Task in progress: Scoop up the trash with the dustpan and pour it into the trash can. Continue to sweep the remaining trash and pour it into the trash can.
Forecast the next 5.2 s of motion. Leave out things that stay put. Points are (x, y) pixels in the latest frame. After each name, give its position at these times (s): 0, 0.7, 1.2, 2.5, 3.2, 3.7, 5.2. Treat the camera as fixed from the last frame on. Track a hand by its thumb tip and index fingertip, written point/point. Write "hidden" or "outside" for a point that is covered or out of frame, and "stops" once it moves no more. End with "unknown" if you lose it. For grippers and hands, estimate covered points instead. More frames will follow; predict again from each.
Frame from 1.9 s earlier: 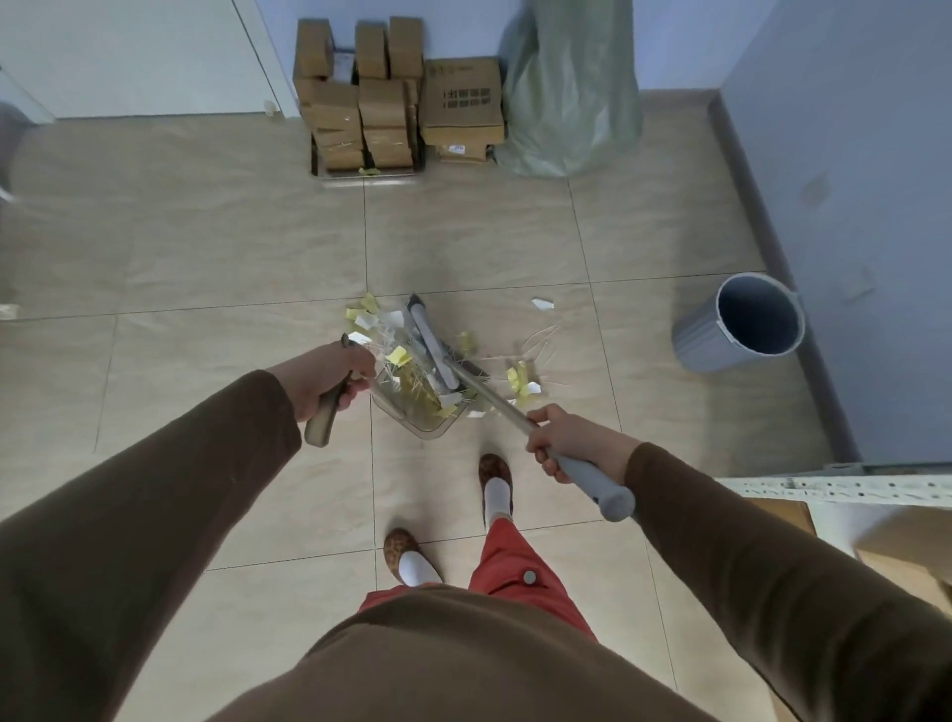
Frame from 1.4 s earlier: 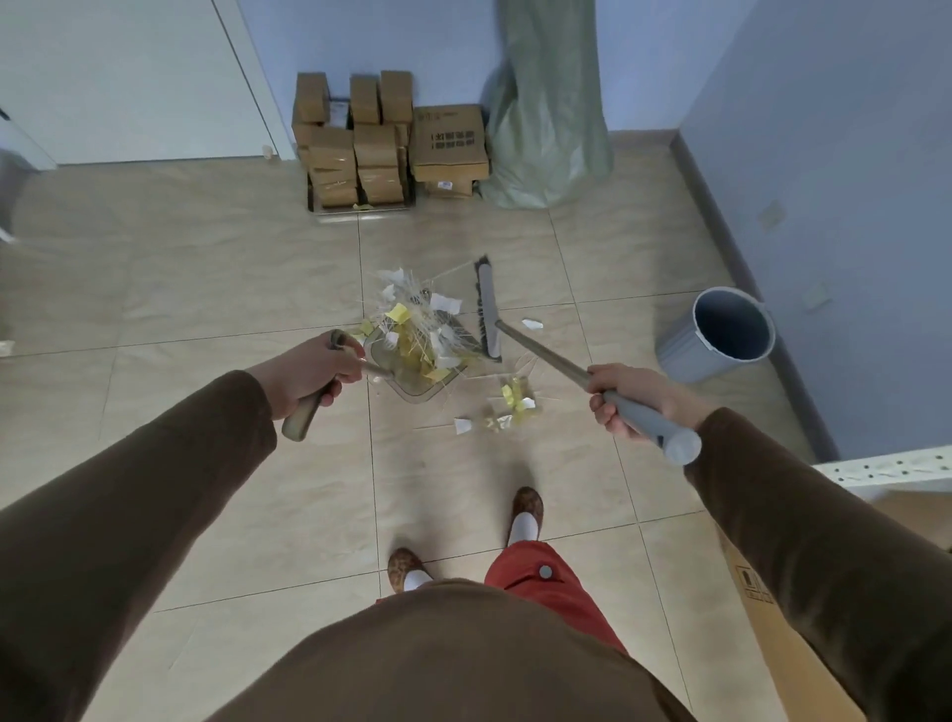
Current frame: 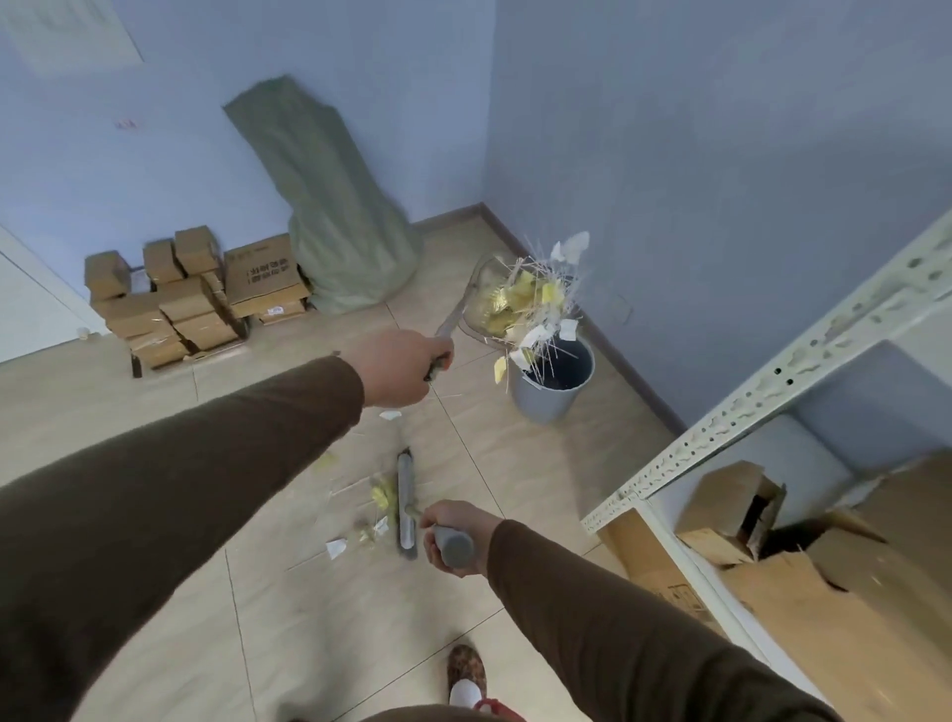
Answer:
grey long-handled broom: (411, 511) (392, 535) (400, 527) (396, 358) (437, 294) (562, 264) (499, 461)
translucent long-handled dustpan: (509, 302) (529, 306) (402, 313) (297, 287) (324, 284) (359, 359) (359, 359)
pile of yellow and white scraps: (528, 302) (408, 462) (378, 502) stops
left hand: (417, 374)/(441, 368) (400, 461)/(424, 440) (320, 371)/(342, 355) (244, 245)/(238, 243) (253, 224)/(255, 188) (382, 317)/(381, 307) (358, 485)/(361, 472)
right hand: (423, 530)/(421, 529) (399, 544)/(399, 543) (440, 550)/(445, 555) (431, 384)/(428, 375) (458, 321)/(466, 312) (613, 272)/(599, 275) (482, 503)/(477, 496)

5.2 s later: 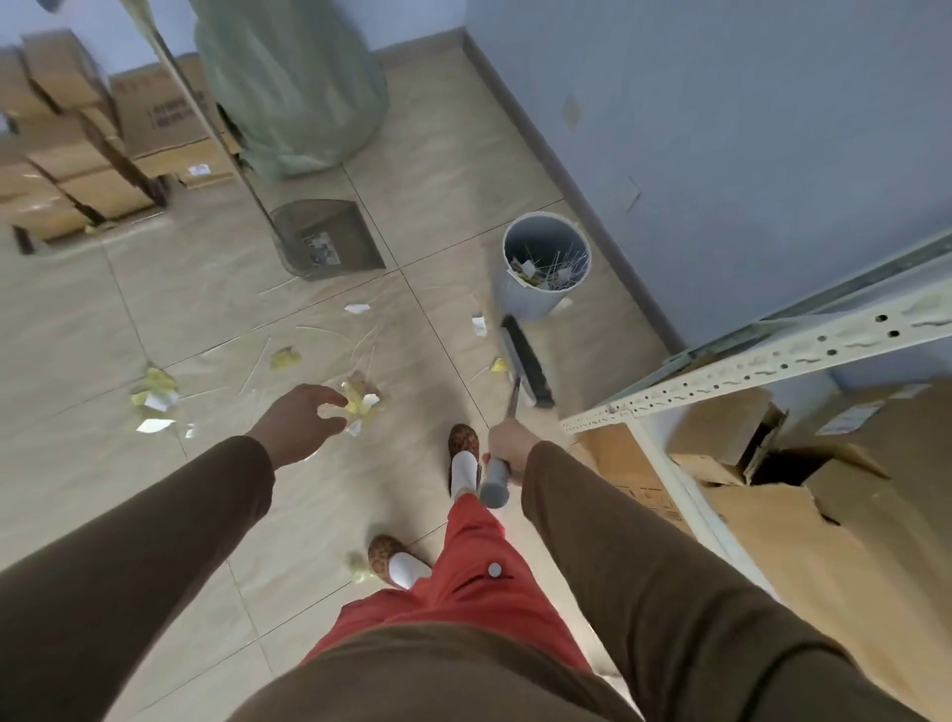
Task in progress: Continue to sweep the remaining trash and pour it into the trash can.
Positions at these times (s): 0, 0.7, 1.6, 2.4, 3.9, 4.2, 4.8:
grey long-handled broom: (515, 399) (485, 402) (614, 358) (392, 440) (132, 187) (141, 229) (28, 306)
pile of yellow and white scraps: (357, 403) (357, 403) (357, 403) (321, 408) (287, 412) stops
left hand: (343, 423)/(345, 405) (300, 436)/(305, 419) (359, 402)/(362, 386) (307, 438)/(311, 420) (47, 363)/(59, 349) outside/(2, 403) outside
right hand: (491, 445)/(489, 441) (509, 444)/(493, 438) (620, 421)/(618, 411) (424, 498)/(417, 468) (187, 212)/(184, 208) (210, 268)/(201, 263) (111, 352)/(97, 340)

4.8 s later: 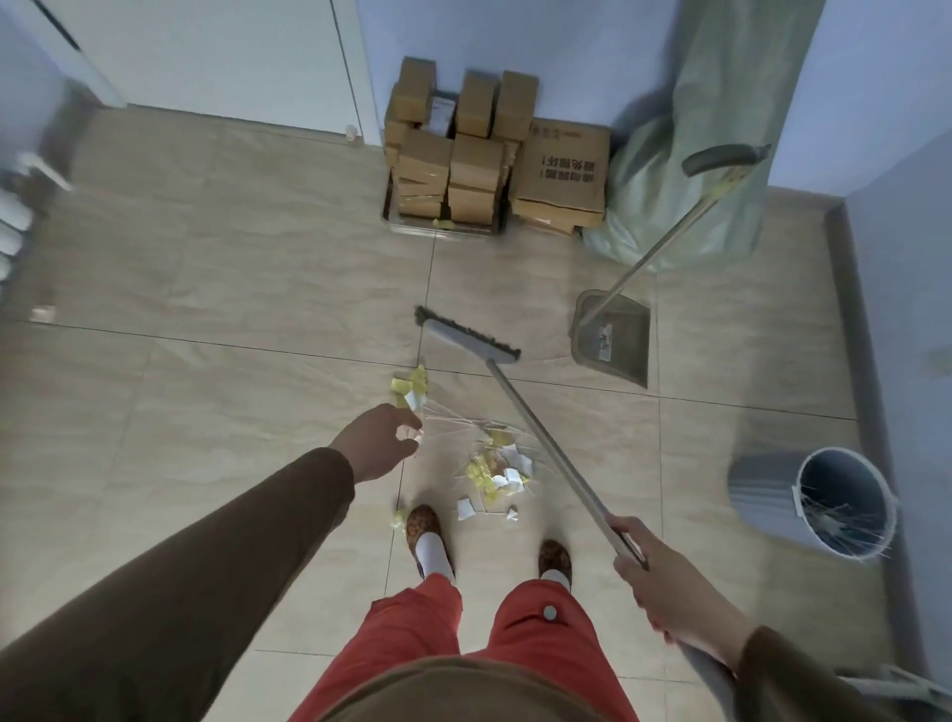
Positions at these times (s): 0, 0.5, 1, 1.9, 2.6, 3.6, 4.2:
grey long-handled broom: (547, 442) (396, 349) (567, 502) (528, 669) outside (867, 575) outside
pile of yellow and white scraps: (497, 470) (497, 470) (492, 486) (602, 664) (602, 664) (835, 486) (523, 407)
left hand: (413, 441)/(420, 425) (300, 505)/(304, 487) (367, 580)/(364, 554) outside/(392, 705) (465, 643)/(467, 612) (658, 382)/(649, 365) outside/(361, 712)
right hand: (625, 559)/(604, 526) (446, 397)/(432, 385) (690, 551)/(658, 523) (580, 672)/(574, 685) outside outside/(925, 591) outside/(631, 720)

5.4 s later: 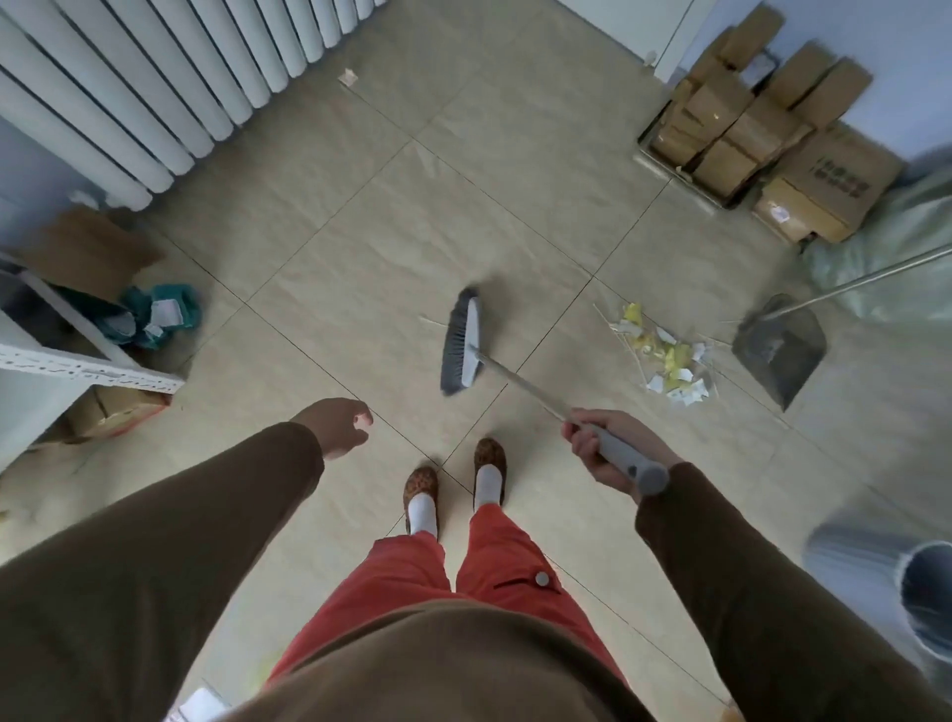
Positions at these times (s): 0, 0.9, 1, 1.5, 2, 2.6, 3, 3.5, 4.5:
grey long-handled broom: (528, 389) (949, 519) outside outside outside outside outside (794, 441) (800, 407)
translucent long-handled dustpan: (778, 350) (778, 350) (778, 350) outside outside outside (774, 354) (745, 401) (774, 376)
pile of yellow and white scraps: (665, 357) (665, 357) (665, 357) (665, 357) (665, 357) (665, 357) (665, 357) (674, 353) (703, 343)
left hand: (360, 432)/(367, 422) (829, 376)/(828, 367) (913, 352)/(911, 342) outside outside outside (772, 240)/(758, 236) (764, 311)/(752, 312) (739, 313)/(731, 314)
right hand: (574, 416)/(570, 422) outside outside outside outside outside outside/(948, 462) (767, 465)/(744, 464) (806, 461)/(796, 446)

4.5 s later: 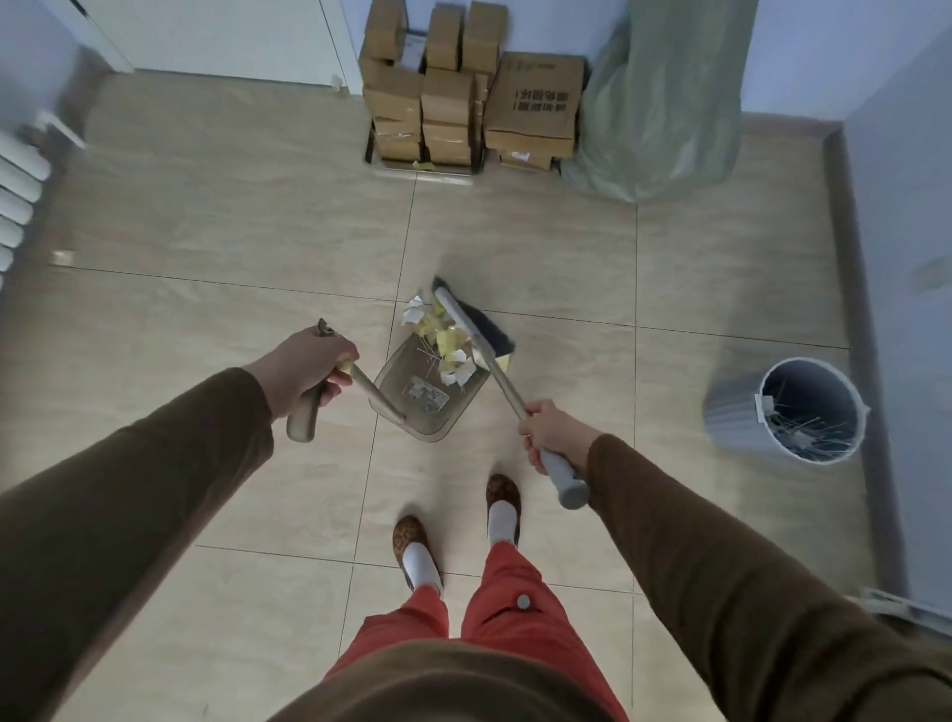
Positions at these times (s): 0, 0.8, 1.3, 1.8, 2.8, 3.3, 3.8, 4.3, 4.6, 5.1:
grey long-handled broom: (501, 380) (460, 285) (509, 396) (547, 278) (545, 477) (447, 527) (534, 527) (602, 559) (618, 572) (684, 640)
translucent long-handled dustpan: (428, 387) (410, 394) (394, 399) (403, 392) (394, 432) (401, 451) (412, 411) (472, 326) (613, 311) (894, 375)
pile of yellow and white scraps: (446, 342) (403, 375) (383, 384) (404, 376) (382, 450) (380, 472) (389, 443) (457, 366) (656, 372) outside
left hand: (351, 358)/(349, 361) (306, 382)/(311, 383) (301, 352)/(303, 355) (309, 355)/(311, 360) (297, 405)/(305, 403) (320, 428)/(314, 430) (264, 465)/(288, 443) (336, 413)/(358, 388) (467, 404)/(493, 382) (838, 511)/(892, 513)
right hand: (526, 428)/(521, 414) (493, 327)/(487, 317) (591, 442)/(566, 417) (575, 321)/(571, 304) (550, 539)/(556, 515) (481, 597)/(479, 557) (606, 618)/(596, 560) (647, 610)/(649, 613) (647, 585)/(653, 592) (677, 671)/(675, 661)

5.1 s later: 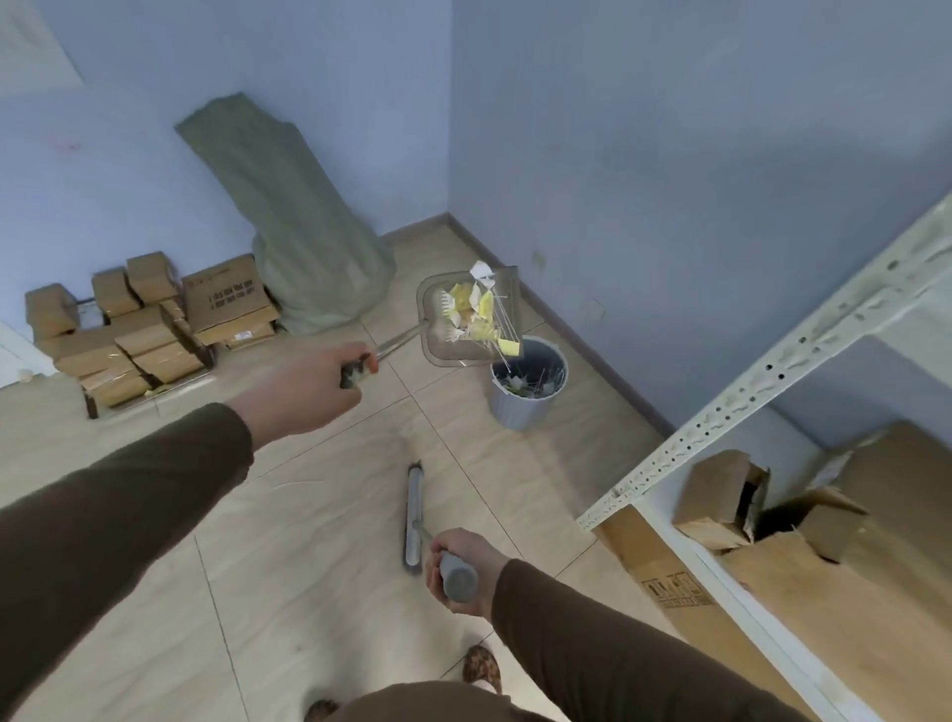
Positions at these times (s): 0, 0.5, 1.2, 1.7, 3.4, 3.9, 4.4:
grey long-handled broom: (422, 536) (440, 537) (433, 543) (462, 496) (511, 255) (457, 339) (515, 445)
translucent long-handled dustpan: (469, 316) (506, 309) (518, 305) (425, 289) (341, 402) stops
pile of yellow and white scraps: (476, 311) (537, 323) (522, 375) stops
left hand: (355, 384)/(376, 368) (404, 435)/(428, 424) (390, 443)/(420, 428) (351, 361)/(369, 347) (367, 333)/(367, 327) (349, 364)/(351, 358) (338, 487)/(342, 480)
right hand: (429, 559)/(429, 554) (444, 570)/(443, 573) (442, 577)/(443, 580) (478, 507)/(488, 511) (495, 274)/(494, 270) (475, 379)/(471, 373) (550, 493)/(549, 484)

